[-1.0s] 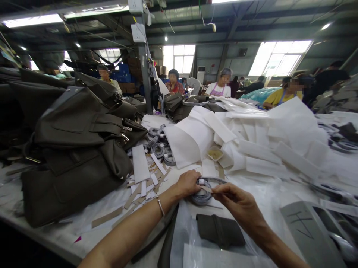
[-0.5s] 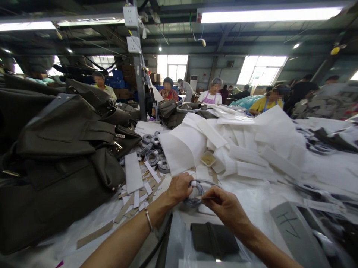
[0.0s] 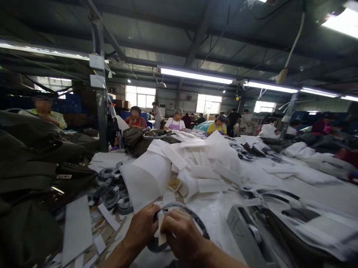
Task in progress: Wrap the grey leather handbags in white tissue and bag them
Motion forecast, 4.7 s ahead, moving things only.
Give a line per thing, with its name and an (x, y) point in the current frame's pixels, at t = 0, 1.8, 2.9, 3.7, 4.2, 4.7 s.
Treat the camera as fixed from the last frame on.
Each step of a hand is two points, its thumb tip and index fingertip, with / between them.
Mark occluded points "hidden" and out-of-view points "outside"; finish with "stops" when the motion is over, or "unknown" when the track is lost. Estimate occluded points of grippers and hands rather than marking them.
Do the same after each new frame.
coiled grey strap: (158, 234) (160, 240) (159, 238) (161, 245) (157, 253) (156, 243)
left hand: (156, 219)/(162, 215) (166, 211)/(160, 216) (165, 225)/(159, 222) (161, 225)/(160, 222) (161, 235)/(162, 228) (161, 228)/(159, 223)
right hand: (167, 232)/(163, 238) (160, 226)/(157, 227) (162, 229)/(166, 221) (166, 235)/(161, 228) (163, 232)/(163, 231) (175, 234)/(170, 236)

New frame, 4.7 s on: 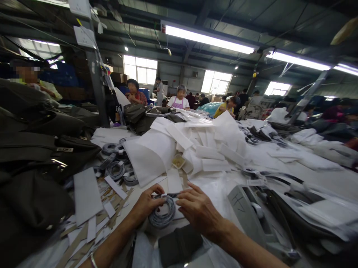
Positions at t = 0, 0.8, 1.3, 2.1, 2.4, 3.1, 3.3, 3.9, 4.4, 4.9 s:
grey handbag with white wrapping: (182, 252) (182, 252) (182, 252) (182, 252) (182, 252) (182, 252) (182, 252) (182, 252) outside outside
coiled grey strap: (162, 211) (159, 209) (158, 208) (160, 213) (161, 214) (160, 214) (160, 213) (164, 208) (171, 209) hidden
left hand: (167, 200)/(164, 196) (169, 199)/(160, 194) (165, 199)/(160, 195) (158, 201)/(160, 199) (157, 202)/(160, 199) (156, 204)/(156, 194) (156, 205)/(156, 192) (156, 199)/(157, 188) (168, 197)/(172, 191) (292, 209)/(297, 176)
right hand: (180, 207)/(176, 209) (287, 236)/(280, 239) (304, 263)/outside (158, 196)/(169, 193) (158, 196)/(169, 197) (160, 198)/(161, 192) (160, 199)/(157, 193) outside outside outside/(203, 256)

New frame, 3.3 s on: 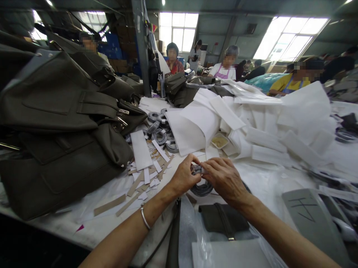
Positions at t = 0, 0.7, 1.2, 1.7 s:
grey handbag with white wrapping: (224, 237) (224, 237) (224, 240) outside
coiled grey strap: (201, 182) (203, 179) (216, 183) hidden
left hand: (199, 175)/(200, 164) (196, 169)/(197, 160) (213, 172)/(217, 168) unknown
right hand: (204, 171)/(201, 165) (258, 256)/outside outside outside/(255, 240)

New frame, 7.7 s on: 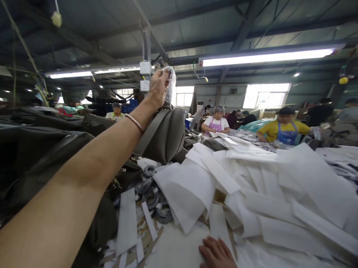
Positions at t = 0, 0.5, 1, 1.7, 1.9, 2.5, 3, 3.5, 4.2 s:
grey handbag with gold clasp: (165, 132) hidden outside outside outside outside outside outside outside
left hand: (168, 69)/(171, 75) (122, 141)/(126, 153) (211, 247)/(211, 229) outside outside outside outside outside outside

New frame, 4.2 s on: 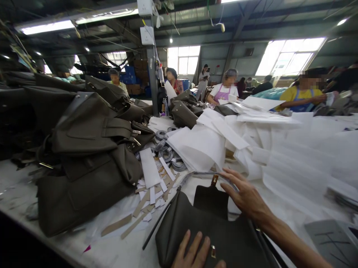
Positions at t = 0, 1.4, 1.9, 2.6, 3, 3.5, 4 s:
grey handbag with gold clasp: (210, 238) (218, 262) (218, 262) (218, 262) (218, 262) (218, 262) (218, 258)
large white tissue sheet: (197, 148) (213, 244) (216, 249) (220, 251) (216, 246) (216, 245) (217, 250)
left hand: (222, 262)/(226, 257) outside outside outside/(217, 267) (209, 266)/outside (206, 245)/(214, 239) (203, 224)/(203, 222)
right hand: (222, 183)/(217, 175) outside/(209, 249) outside/(207, 259) (220, 267)/outside (216, 252)/(212, 255) (217, 222)/(210, 226) (211, 217)/(209, 213)

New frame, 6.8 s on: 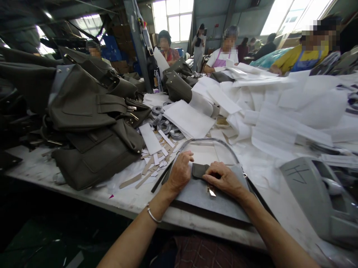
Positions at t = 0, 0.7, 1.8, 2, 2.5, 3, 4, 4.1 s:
grey handbag with gold clasp: (208, 191) (207, 191) (205, 186) (208, 172) (209, 172) (207, 171) (203, 171) (202, 171)
large white tissue sheet: (208, 191) (207, 189) (205, 184) (208, 171) (209, 170) (207, 171) (203, 172) (202, 172)
left hand: (186, 165)/(195, 163) (206, 200)/(211, 197) (204, 208)/(210, 197) (205, 191)/(212, 182) (204, 189)/(212, 180) (208, 183)/(211, 178) unknown
right hand: (203, 174)/(207, 179) (201, 173)/(204, 175) (206, 187)/(206, 188) (207, 174)/(206, 176) (245, 138)/(256, 129) (241, 130)/(241, 134) (146, 153)/(148, 144) (152, 150)/(151, 143)

